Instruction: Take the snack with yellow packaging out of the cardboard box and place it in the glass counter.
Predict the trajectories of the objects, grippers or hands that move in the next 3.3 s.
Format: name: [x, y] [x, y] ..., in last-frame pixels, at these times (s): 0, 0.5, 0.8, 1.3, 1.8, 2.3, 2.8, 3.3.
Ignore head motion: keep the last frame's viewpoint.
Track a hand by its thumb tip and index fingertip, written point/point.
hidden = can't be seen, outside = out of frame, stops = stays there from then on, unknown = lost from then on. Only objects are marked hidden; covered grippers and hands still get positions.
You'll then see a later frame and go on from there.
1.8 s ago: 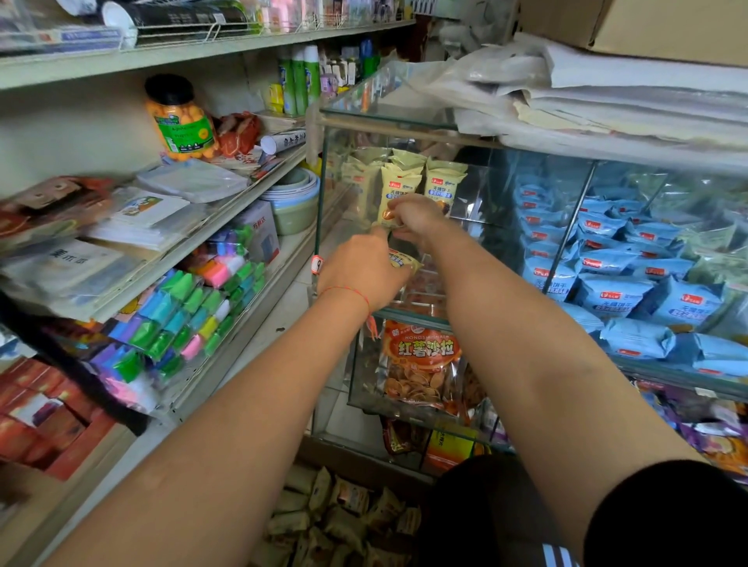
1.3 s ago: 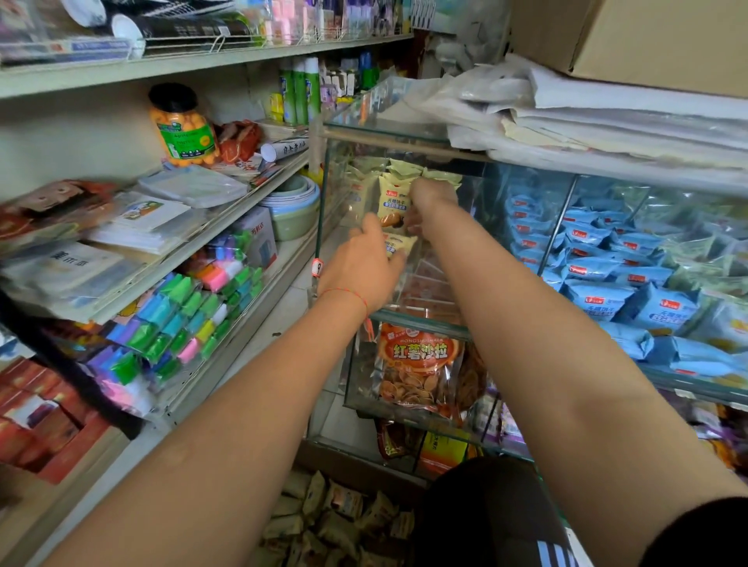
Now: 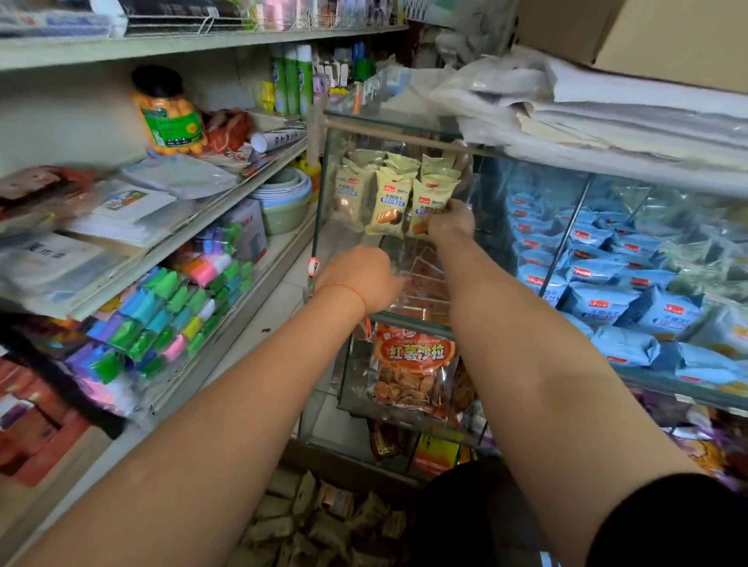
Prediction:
yellow snack packet: hidden hidden hidden hidden hidden outside [247, 516] [254, 510]
yellow snack packet: hidden hidden hidden hidden hidden [301, 540] [274, 528] [293, 498]
left hand: [401, 270]/[381, 280] [396, 266]/[380, 274] [398, 242]/[388, 262] [290, 436]/[284, 460] [284, 530]/[281, 535] [306, 542]/[297, 542] [261, 501]/[247, 510] [249, 484]/[261, 488]
right hand: [429, 214]/[435, 201] [416, 207]/[446, 203] [440, 171]/[452, 167] [304, 438]/[311, 440] [319, 527]/[322, 534] [310, 526]/[298, 550] [274, 542]/[275, 514] [295, 493]/[296, 496]

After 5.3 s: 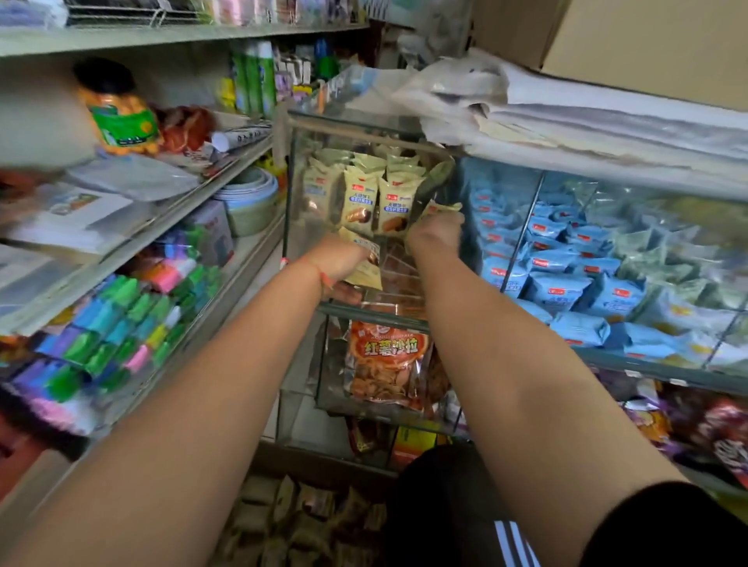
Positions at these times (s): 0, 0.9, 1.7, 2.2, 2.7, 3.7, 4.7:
yellow snack packet: [361, 260] [364, 230] [375, 230] [376, 231] [375, 232] [370, 222] [442, 191]
yellow snack packet: [441, 215] [426, 277] [436, 228] [441, 201] [443, 200] [440, 181] hidden
left hand: [368, 255]/[364, 263] [372, 251]/[351, 220] [381, 246]/[360, 216] [382, 246]/[360, 215] [382, 246]/[360, 215] [375, 238]/[353, 210] [375, 248]/[352, 223]
right hand: [427, 220]/[434, 212] [425, 255]/[426, 250] unknown

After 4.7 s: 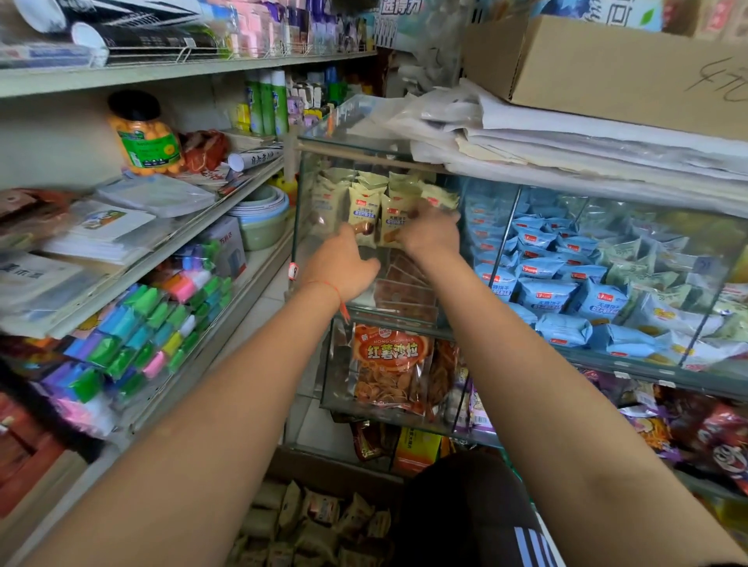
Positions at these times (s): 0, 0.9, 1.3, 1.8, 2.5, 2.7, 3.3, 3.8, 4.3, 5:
yellow snack packet: [437, 205] [441, 219] [437, 218] hidden hidden hidden hidden hidden hidden [437, 223]
yellow snack packet: hidden hidden hidden hidden hidden hidden [289, 556] [269, 556] [247, 500] [255, 305]
yellow snack packet: hidden hidden hidden hidden hidden hidden [304, 526] [294, 542] [277, 496] [312, 362]
left hand: [375, 256]/[354, 234] [365, 251]/[356, 223] [366, 252]/[359, 226] [376, 280]/[362, 290] [290, 537]/[275, 535] [292, 565]/[284, 557] [302, 512]/[308, 524] [275, 522]/[267, 530] [239, 479]/[257, 482] [220, 270]/[293, 253]
right hand: [413, 226]/[412, 209] [418, 244]/[423, 223] [416, 245]/[419, 223] [392, 218]/[388, 223] [323, 521]/[328, 529] outside [313, 512]/[310, 532] outside/[309, 528] [292, 475]/[287, 482] [338, 312]/[316, 295]

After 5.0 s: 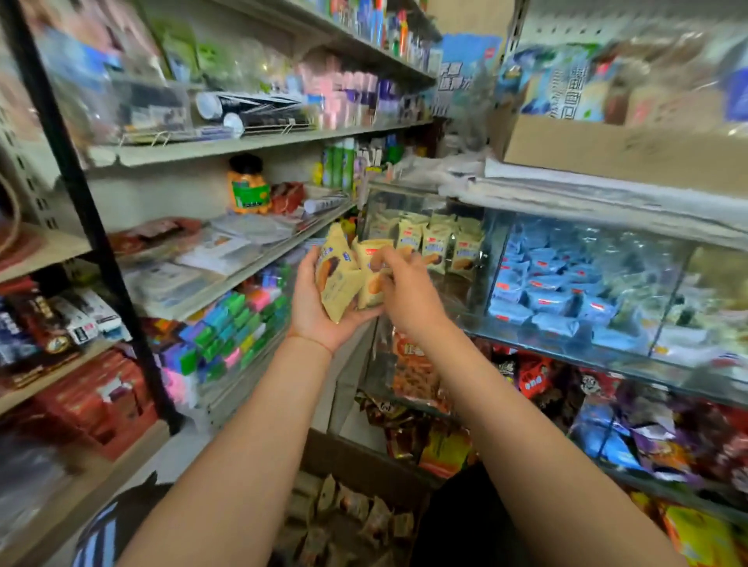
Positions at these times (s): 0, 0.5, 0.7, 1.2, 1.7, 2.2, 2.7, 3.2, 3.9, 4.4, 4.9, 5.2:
yellow snack packet: [337, 274] [382, 246] [397, 260] [394, 275] [395, 279] [396, 288] [395, 269] [400, 261] stops
yellow snack packet: [374, 271] [412, 248] [421, 239] [406, 243] [402, 248] [404, 240] [404, 233] stops
left hand: [322, 249]/[361, 246] [378, 216]/[410, 227] [398, 227]/[413, 244] [408, 272]/[383, 258] [409, 272]/[399, 272] [404, 273]/[393, 285] [402, 258]/[395, 259] [411, 285]/[388, 301] [419, 295]/[390, 302] [419, 294]/[389, 303] [342, 293]/[334, 306] [308, 435]/[304, 445]
right hand: [385, 282]/[373, 270] [417, 264]/[395, 250] [423, 251]/[412, 238] [409, 267]/[393, 248] [414, 274]/[391, 263] [416, 266]/[396, 253] [416, 245]/[411, 262] [386, 251]/[400, 260] [392, 271]/[410, 260] [391, 270]/[418, 252] [366, 296]/[372, 300] [341, 432]/[341, 439]

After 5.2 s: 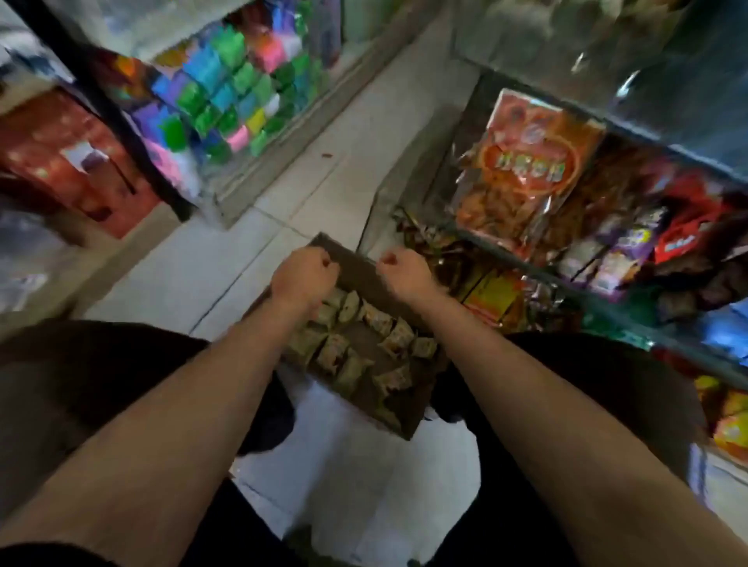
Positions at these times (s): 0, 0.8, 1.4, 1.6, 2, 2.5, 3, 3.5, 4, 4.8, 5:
yellow snack packet: hidden [339, 340] [323, 264] [360, 144] outside outside [557, 11] [560, 17] outside outside outside
yellow snack packet: hidden [348, 370] [364, 297] [425, 217] outside outside outside outside outside outside outside
left hand: [335, 263]/[329, 271] [347, 340]/[337, 346] [344, 242]/[343, 258] [401, 105]/[405, 143] outside outside outside outside outside outside/[560, 1] outside/[556, 1]
right hand: [380, 266]/[379, 275] [339, 349]/[361, 354] [353, 270]/[340, 271] [434, 149]/[377, 175] outside outside outside outside outside outside outside

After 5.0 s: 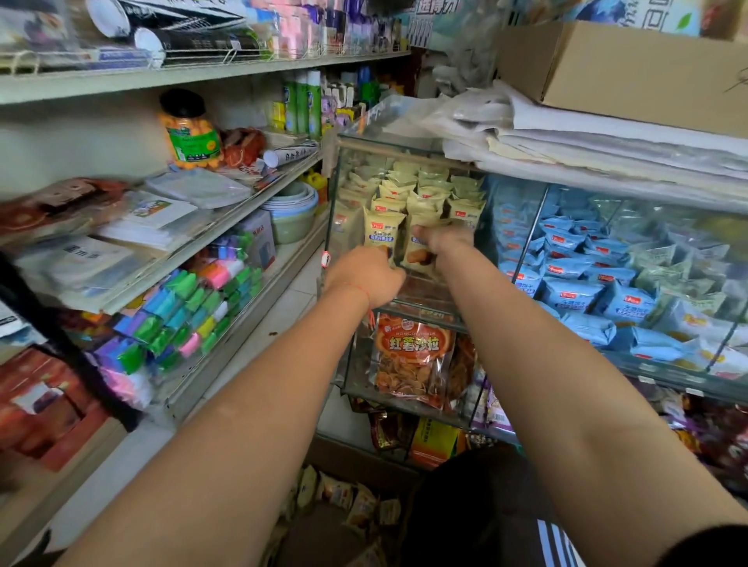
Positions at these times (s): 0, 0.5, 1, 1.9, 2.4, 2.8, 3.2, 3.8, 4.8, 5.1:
yellow snack packet: hidden hidden hidden hidden hidden hidden hidden hidden [262, 481] [251, 431]
yellow snack packet: hidden hidden hidden hidden hidden hidden hidden [337, 561] [308, 478] [311, 401]
left hand: [398, 264]/[382, 271] [400, 265]/[385, 274] [398, 262]/[382, 275] [396, 263]/[382, 277] [394, 257]/[394, 263] [335, 447]/[322, 447] [317, 540]/[309, 549] outside/[322, 540] [263, 454]/[286, 458] [243, 405]/[288, 407]
right hand: [408, 227]/[435, 229] [423, 255]/[453, 237] [418, 253]/[445, 236] [412, 261]/[438, 243] [433, 201]/[436, 196] [344, 440]/[347, 439] [342, 539]/[347, 540] [317, 548]/[316, 558] [306, 468]/[317, 467] [314, 381]/[325, 370]

